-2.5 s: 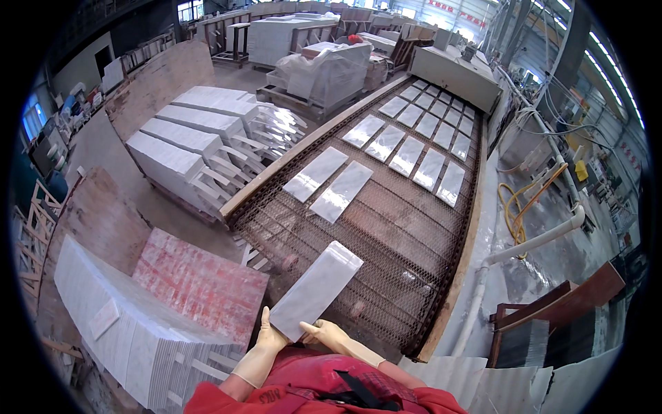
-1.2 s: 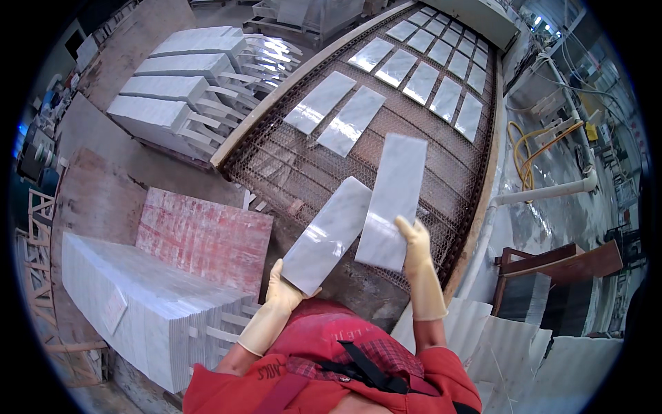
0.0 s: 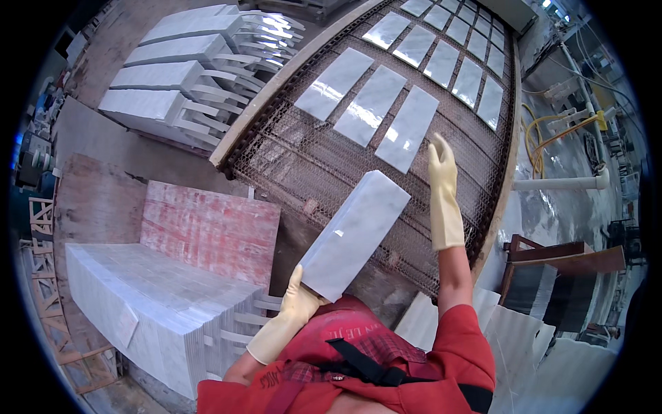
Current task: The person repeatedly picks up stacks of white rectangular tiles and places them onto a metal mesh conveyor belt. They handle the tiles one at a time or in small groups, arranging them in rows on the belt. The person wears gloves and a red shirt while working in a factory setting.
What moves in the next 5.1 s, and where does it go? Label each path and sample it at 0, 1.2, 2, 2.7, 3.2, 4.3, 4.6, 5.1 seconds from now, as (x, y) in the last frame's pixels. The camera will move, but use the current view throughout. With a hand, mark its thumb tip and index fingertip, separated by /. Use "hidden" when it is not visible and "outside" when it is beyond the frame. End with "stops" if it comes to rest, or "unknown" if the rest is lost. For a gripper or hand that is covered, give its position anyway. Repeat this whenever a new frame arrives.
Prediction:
stack of white marble tiles: (354, 235) (346, 236) (339, 240) (339, 234) (396, 208) stops
white marble tile: hidden (366, 233) (390, 227) (388, 230) (393, 228) (446, 140) stops
white marble tile: hidden hidden (368, 256) (358, 267) (361, 249) (240, 265) (249, 261) (345, 216)
left hand: (296, 266)/(319, 260) (328, 275)/(320, 257) (324, 273)/(319, 270) (335, 248)/(349, 245) (380, 256)/(384, 250) (240, 288)/(243, 272) (249, 286)/(252, 272) (341, 262)/(340, 243)
right hand: (429, 147)/(433, 140) (361, 274)/(362, 279) (399, 263)/(397, 267) (395, 267)/(390, 278) (401, 261)/(388, 271) (441, 151)/(436, 162) (443, 160)/(441, 170) (385, 236)/(367, 230)

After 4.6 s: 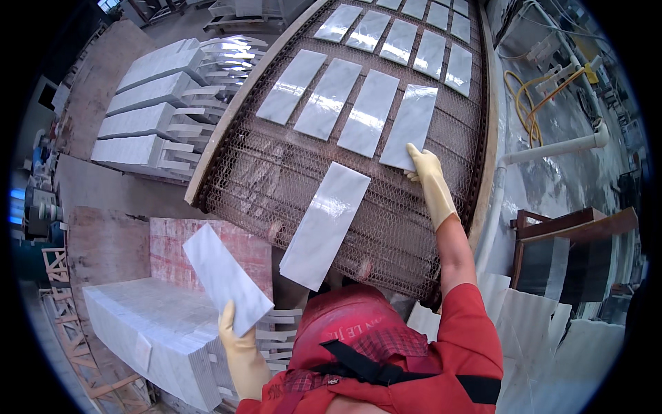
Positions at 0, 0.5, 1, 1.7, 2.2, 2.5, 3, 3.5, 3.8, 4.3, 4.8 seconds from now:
stack of white marble tiles: (325, 226) (325, 226) (325, 226) (325, 226) (325, 226) (331, 210) (319, 223) (319, 219) (314, 220) (334, 223) (334, 223)
white marble tile: (228, 279) (298, 227) (423, 169) (441, 144) stops
white marble tile: hidden hidden hidden hidden hidden hidden (335, 223) (334, 223) (333, 225) (294, 220) (303, 221)
left hand: (228, 303)/(231, 289) (292, 274)/(296, 255) (328, 266)/(335, 252) (297, 272)/(302, 259) (311, 245)/(297, 221) (326, 237)/(313, 216) (322, 252)/(314, 232) (320, 245)/(319, 227) (317, 244)/(315, 230) (273, 265)/(303, 251) (277, 259)/(298, 249)
right hand: (410, 147)/(412, 158) (334, 244)/(322, 238) (431, 169)/(427, 174) (450, 143)/(450, 148) (422, 199)/(417, 193) (345, 244)/(339, 240) (342, 238)/(349, 241) (351, 239)/(351, 242) (351, 240)/(349, 242) (302, 235)/(299, 239) (308, 248)/(324, 253)

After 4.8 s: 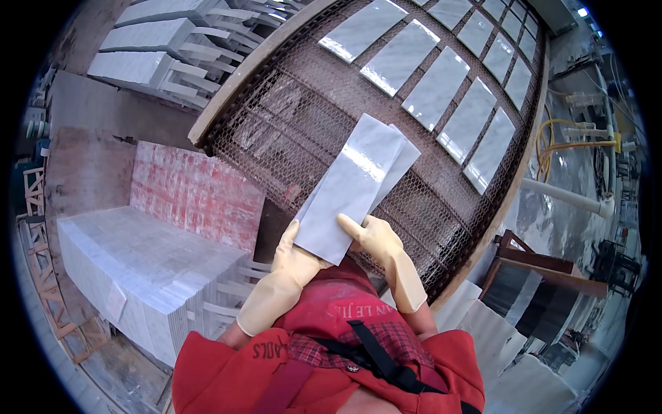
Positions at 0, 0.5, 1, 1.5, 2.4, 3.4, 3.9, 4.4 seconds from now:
white marble tile: (350, 188) (403, 212) (426, 245) (430, 238) stops
white marble tile: hidden hidden hidden hidden (357, 185) (375, 188) (393, 199) (405, 194)
white marble tile: hidden hidden hidden hidden hidden (323, 190) (332, 196) (336, 191)
left hand: (294, 221)/(320, 213) (303, 226)/(304, 214) (292, 215)/(300, 206) (267, 197)/(302, 199) (296, 216)/(312, 208) (283, 201)/(310, 197) stops
right hand: (341, 219)/(349, 226) (401, 241)/(395, 234) (419, 263)/(416, 259) (429, 271)/(433, 267) (347, 206)/(341, 208) (380, 213)/(367, 203) (406, 224)/(395, 216) (418, 217)/(411, 212)

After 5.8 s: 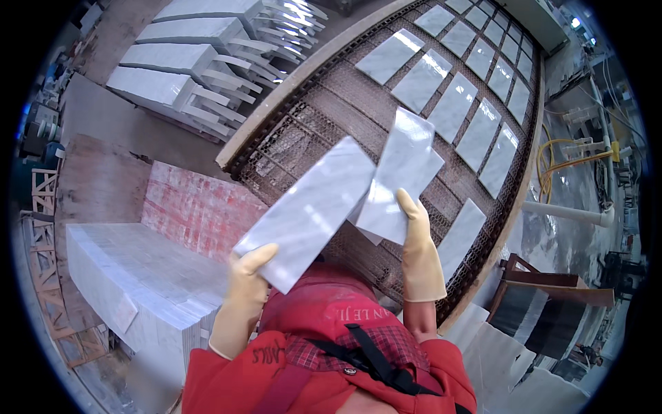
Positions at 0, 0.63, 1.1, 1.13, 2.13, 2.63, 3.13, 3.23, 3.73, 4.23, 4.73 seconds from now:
white marble tile: (396, 176) (313, 134) stops
white marble tile: (306, 212) (200, 260) (221, 240) (227, 237) (379, 244) (380, 251) (374, 248) (375, 248) (379, 252) (382, 254) (391, 257)
left hand: (276, 244)/(279, 223) (189, 302)/(186, 287) (199, 288)/(201, 268) (204, 286)/(207, 265) (331, 260)/(355, 250) (342, 253)/(361, 251) (317, 241)/(351, 250) (317, 246)/(352, 257) (329, 259)/(350, 271) (335, 266)/(347, 271) (348, 278)/(351, 264)
right hand: (401, 190)/(391, 185) (300, 151)/(301, 144) (289, 200)/(288, 191) (290, 203)/(281, 197) (413, 230)/(397, 214) (407, 237)/(392, 226) (386, 250)/(371, 245) (386, 252)/(370, 246) (387, 260)/(371, 258) (378, 269)/(359, 272) (390, 272)/(376, 270)

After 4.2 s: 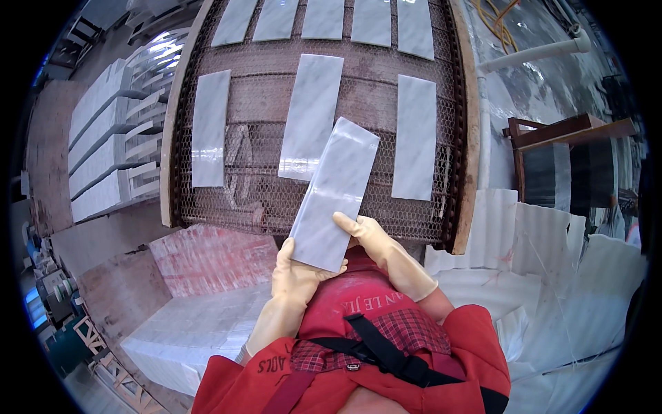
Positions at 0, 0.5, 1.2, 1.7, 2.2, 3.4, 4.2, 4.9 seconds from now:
stack of white marble tiles: (311, 116) (311, 116) (311, 116) (311, 116) (311, 116) (313, 103) (307, 120) (332, 201)
white marble tile: (415, 138) (415, 138) (415, 138) (415, 138) (415, 138) (416, 124) (409, 129) (409, 129)
white marble tile: (336, 195) (345, 192) (401, 153) (362, 132) (365, 122) (361, 115) stops
white marble tile: hidden (302, 200) (222, 148) (249, 119) (257, 117) stops
left hand: (287, 238)/(316, 232) (308, 242)/(309, 225) (218, 201)/(215, 184) (247, 160)/(250, 149) (241, 171)/(256, 164) (323, 151)/(297, 122) (318, 151)/(287, 123) (303, 221)/(277, 182)
right hand: (337, 213)/(329, 225) (357, 208)/(347, 213) (423, 168)/(415, 158) (379, 144)/(380, 143) (384, 137)/(395, 134) (394, 119)/(425, 101) (332, 120)/(301, 123) (363, 154)/(312, 147)

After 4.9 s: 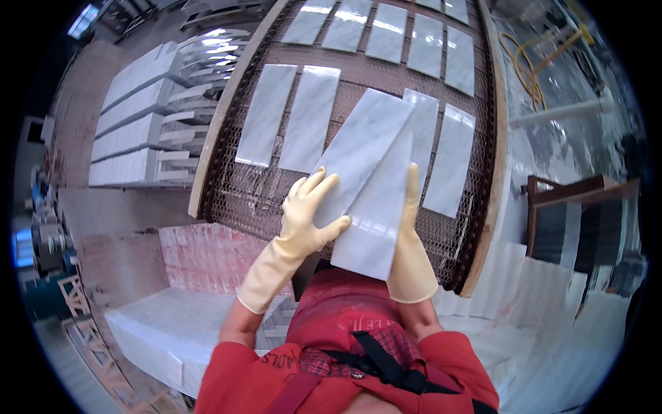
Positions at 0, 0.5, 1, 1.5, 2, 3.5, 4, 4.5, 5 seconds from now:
stack of white marble tiles: (378, 207) (427, 193) (438, 224) (416, 227) (404, 230) (250, 246) (258, 256) (258, 254) (269, 249)
white marble tile: (421, 129) (421, 129) (421, 129) (421, 129) (421, 129) (415, 140) (411, 136) (407, 138) (406, 146)
white marble tile: (357, 153) (372, 128) (361, 124) stops
left hand: (346, 220)/(332, 177) (381, 176)/(355, 138) (375, 166)/(360, 133) (346, 148)/(328, 123) (326, 151)/(313, 124) (240, 292)/(243, 281) (265, 302)/(259, 292) (259, 299)/(255, 289) (243, 294)/(257, 282)
right hand: (416, 165)/(367, 154) (461, 172)/(418, 153) (471, 217)/(429, 187) (449, 222)/(402, 197) (431, 224)/(388, 200) (397, 141)/(426, 126) (394, 142)/(427, 125) (389, 139)/(418, 124) (263, 154)/(261, 129)

